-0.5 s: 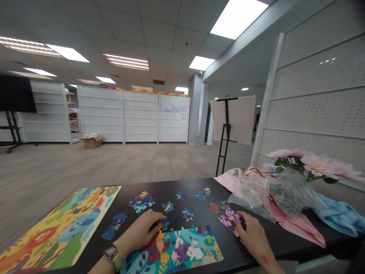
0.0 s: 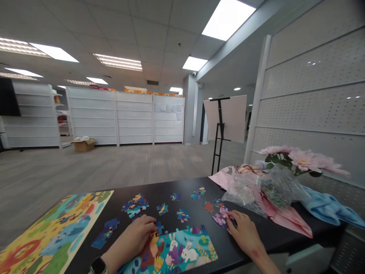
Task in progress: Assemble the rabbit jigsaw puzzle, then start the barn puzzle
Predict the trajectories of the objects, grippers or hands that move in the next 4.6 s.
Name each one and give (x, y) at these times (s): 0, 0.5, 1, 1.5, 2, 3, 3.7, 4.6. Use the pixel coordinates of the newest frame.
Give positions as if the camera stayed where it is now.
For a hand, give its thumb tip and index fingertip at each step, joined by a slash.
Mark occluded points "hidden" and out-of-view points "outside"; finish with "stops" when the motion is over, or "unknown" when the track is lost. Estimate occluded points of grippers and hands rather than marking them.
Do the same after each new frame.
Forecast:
pink and teal puzzle piece: (236, 233) (236, 233) (236, 233) (236, 233) (234, 232) (203, 223) (184, 221) (185, 225)
left hand: (149, 231)/(158, 235) (155, 233)/(159, 233) (157, 232)/(156, 236) (157, 233)/(157, 232) (152, 231)/(157, 230) (151, 228)/(156, 232) (148, 231)/(156, 232) (153, 231)/(157, 236)
right hand: (229, 219)/(227, 216) (247, 218)/(243, 205) (253, 218)/(251, 209) (252, 218)/(250, 211) (238, 230)/(232, 223) (201, 220)/(201, 227) (185, 225)/(181, 217) (193, 227)/(185, 229)

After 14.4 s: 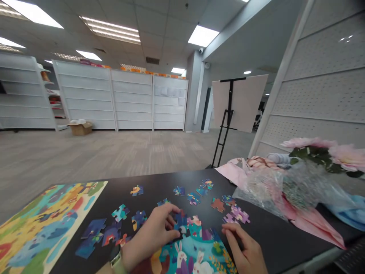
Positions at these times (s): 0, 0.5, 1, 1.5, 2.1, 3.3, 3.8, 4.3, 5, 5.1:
blue puzzle piece with maroon and white patches: (181, 221) (179, 229) (204, 229) (200, 224) (199, 224) (172, 227) (170, 222) (167, 219) (159, 211) (159, 211)
yellow, pink and blue puzzle piece: (208, 183) (208, 183) (208, 183) (208, 183) (208, 183) (208, 183) (208, 183) (208, 183) (206, 183) (194, 189)
left hand: (176, 236)/(179, 216) (173, 242)/(177, 223) (206, 257)/(202, 232) (191, 268)/(192, 239) (185, 263)/(193, 232) (167, 230)/(174, 219) (170, 218)/(170, 214) (166, 214)/(169, 213) (152, 206)/(157, 206) (152, 207)/(157, 207)
right hand: (226, 232)/(222, 231) (227, 232)/(222, 231) (211, 230)/(206, 220) (204, 220)/(200, 216) (203, 218)/(200, 216) unknown

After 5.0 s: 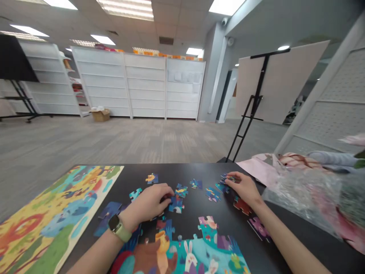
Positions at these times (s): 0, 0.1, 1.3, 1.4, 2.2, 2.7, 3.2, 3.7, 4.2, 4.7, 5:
yellow, pink and blue puzzle piece: (228, 179) (214, 185) (181, 222) (180, 222) (181, 224) (191, 210) (193, 197) (191, 203) stops
dark blue puzzle piece: (196, 184) (196, 184) (196, 184) (196, 184) (196, 184) (196, 184) (196, 184) (198, 189) (202, 189) (200, 190) (203, 192)
navy puzzle piece with yellow streak: hidden hidden hidden hidden hidden hidden (152, 208) (152, 204) (152, 199) (150, 202) (150, 202)
left hand: (169, 199)/(174, 199) (169, 199)/(174, 200) (167, 223)/(175, 227) (166, 227)/(179, 227) (165, 248)/(170, 217) (166, 242)/(169, 221) (156, 210)/(160, 209) (160, 212)/(172, 207) (155, 202)/(162, 198) (141, 209)/(149, 189) (139, 199)/(145, 186)
right hand: (224, 181)/(223, 178) (213, 193)/(211, 189) (207, 194)/(199, 193) (208, 192)/(200, 193) (189, 238)/(183, 223) (197, 203)/(195, 205) (200, 202)/(194, 202) (207, 196)/(202, 192) (206, 192)/(201, 187) (205, 188)/(201, 185) (210, 188)/(202, 182)

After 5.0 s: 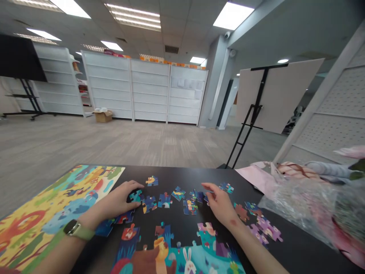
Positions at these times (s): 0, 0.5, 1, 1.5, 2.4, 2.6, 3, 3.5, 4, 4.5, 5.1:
dark blue puzzle piece: (201, 196) (200, 196) (199, 196) (197, 195) (194, 195) stops
turquoise puzzle piece: (136, 196) (133, 190) (135, 182) stops
brown puzzle piece: (241, 212) (241, 212) (241, 212) (241, 212) (241, 212) (241, 212) (241, 212) (238, 209) (186, 220) (147, 234) (148, 233)
left hand: (139, 201)/(144, 188) (137, 196)/(142, 187) (143, 197)/(142, 189) (150, 207)/(159, 199) (149, 201)/(156, 201) (151, 204)/(158, 202) (151, 204)/(157, 203) (148, 206)/(157, 203) (148, 204)/(156, 202) (146, 227)/(155, 205) (136, 246)/(157, 207)
right hand: (208, 193)/(200, 187) (208, 193)/(201, 190) (206, 193)/(200, 191) (205, 193)/(199, 191) (201, 204)/(191, 203) (193, 211)/(189, 204) (205, 201)/(198, 198) (239, 217)/(235, 210) (192, 228)/(183, 221) (156, 246)/(141, 250) (165, 238)/(153, 245)

